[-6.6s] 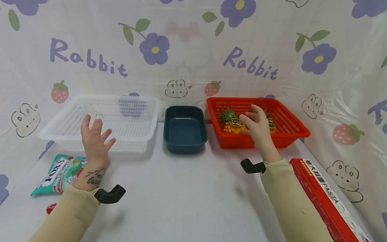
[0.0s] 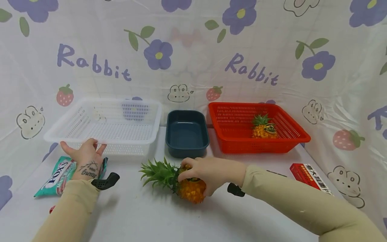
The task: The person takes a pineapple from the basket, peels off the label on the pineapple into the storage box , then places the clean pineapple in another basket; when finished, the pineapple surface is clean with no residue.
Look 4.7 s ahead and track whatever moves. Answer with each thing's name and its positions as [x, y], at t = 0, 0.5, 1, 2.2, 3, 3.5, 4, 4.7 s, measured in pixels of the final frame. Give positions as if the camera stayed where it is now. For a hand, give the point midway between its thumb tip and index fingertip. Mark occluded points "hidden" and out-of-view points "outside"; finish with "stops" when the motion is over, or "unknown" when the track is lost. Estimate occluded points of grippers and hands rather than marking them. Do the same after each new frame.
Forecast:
orange pineapple with green leaves: [183, 184] [182, 186] [182, 187] [184, 174] [184, 166] stops
black and gold oval label: [193, 179] [191, 181] [191, 183] [193, 169] [192, 160] stops
left hand: [94, 138] [121, 142] [166, 169] [168, 167] [168, 160] stops
right hand: [194, 184] [193, 185] [191, 184] [200, 169] [200, 160] [206, 146] [197, 150] [196, 151]

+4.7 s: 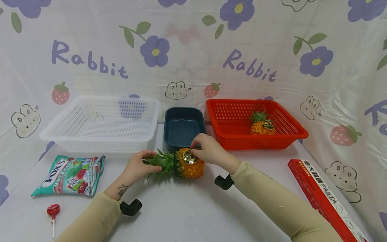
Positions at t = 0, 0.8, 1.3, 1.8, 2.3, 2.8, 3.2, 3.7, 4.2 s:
black and gold oval label: [190, 157] [190, 155] [192, 143] [185, 124] [187, 133] [190, 144] stops
right hand: [195, 148] [197, 146] [199, 136] [192, 121] [190, 127] [190, 126] [201, 111] [249, 113] [270, 133]

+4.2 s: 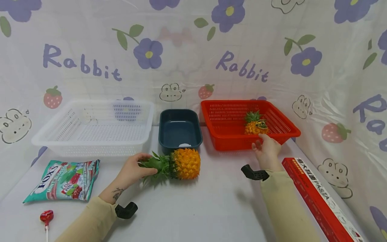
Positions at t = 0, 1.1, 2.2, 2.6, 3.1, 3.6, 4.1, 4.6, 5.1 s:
orange pineapple with green leaves: [177, 165] [177, 164] [180, 165] [180, 165] [178, 172] [171, 182] [166, 189] [165, 188] [161, 188]
left hand: [162, 159] [160, 156] [197, 159] [195, 161] [193, 170] [182, 183] [182, 184] [188, 173] [179, 186]
right hand: [263, 133] [257, 133] stops

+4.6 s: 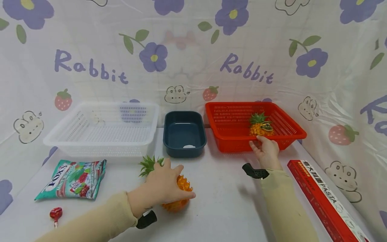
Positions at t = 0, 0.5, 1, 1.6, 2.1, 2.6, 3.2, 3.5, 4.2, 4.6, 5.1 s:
orange pineapple with green leaves: [169, 188] [165, 188] [161, 186] [158, 187] [159, 184] [159, 159] [136, 116] [126, 116] [130, 122] [135, 133] [133, 132]
left hand: [192, 174] [183, 186] [175, 183] [176, 181] [173, 182] [170, 160] [149, 118] [142, 117] [144, 123] [149, 128] [149, 116]

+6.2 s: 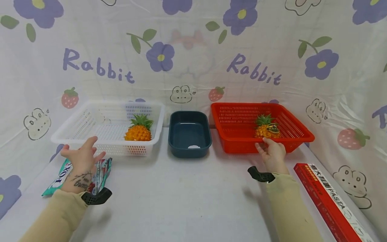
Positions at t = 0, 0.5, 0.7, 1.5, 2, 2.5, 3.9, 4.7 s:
right hand: [266, 136] [266, 136] [267, 136] [279, 133] [275, 108] [265, 113] [256, 131] [256, 131]

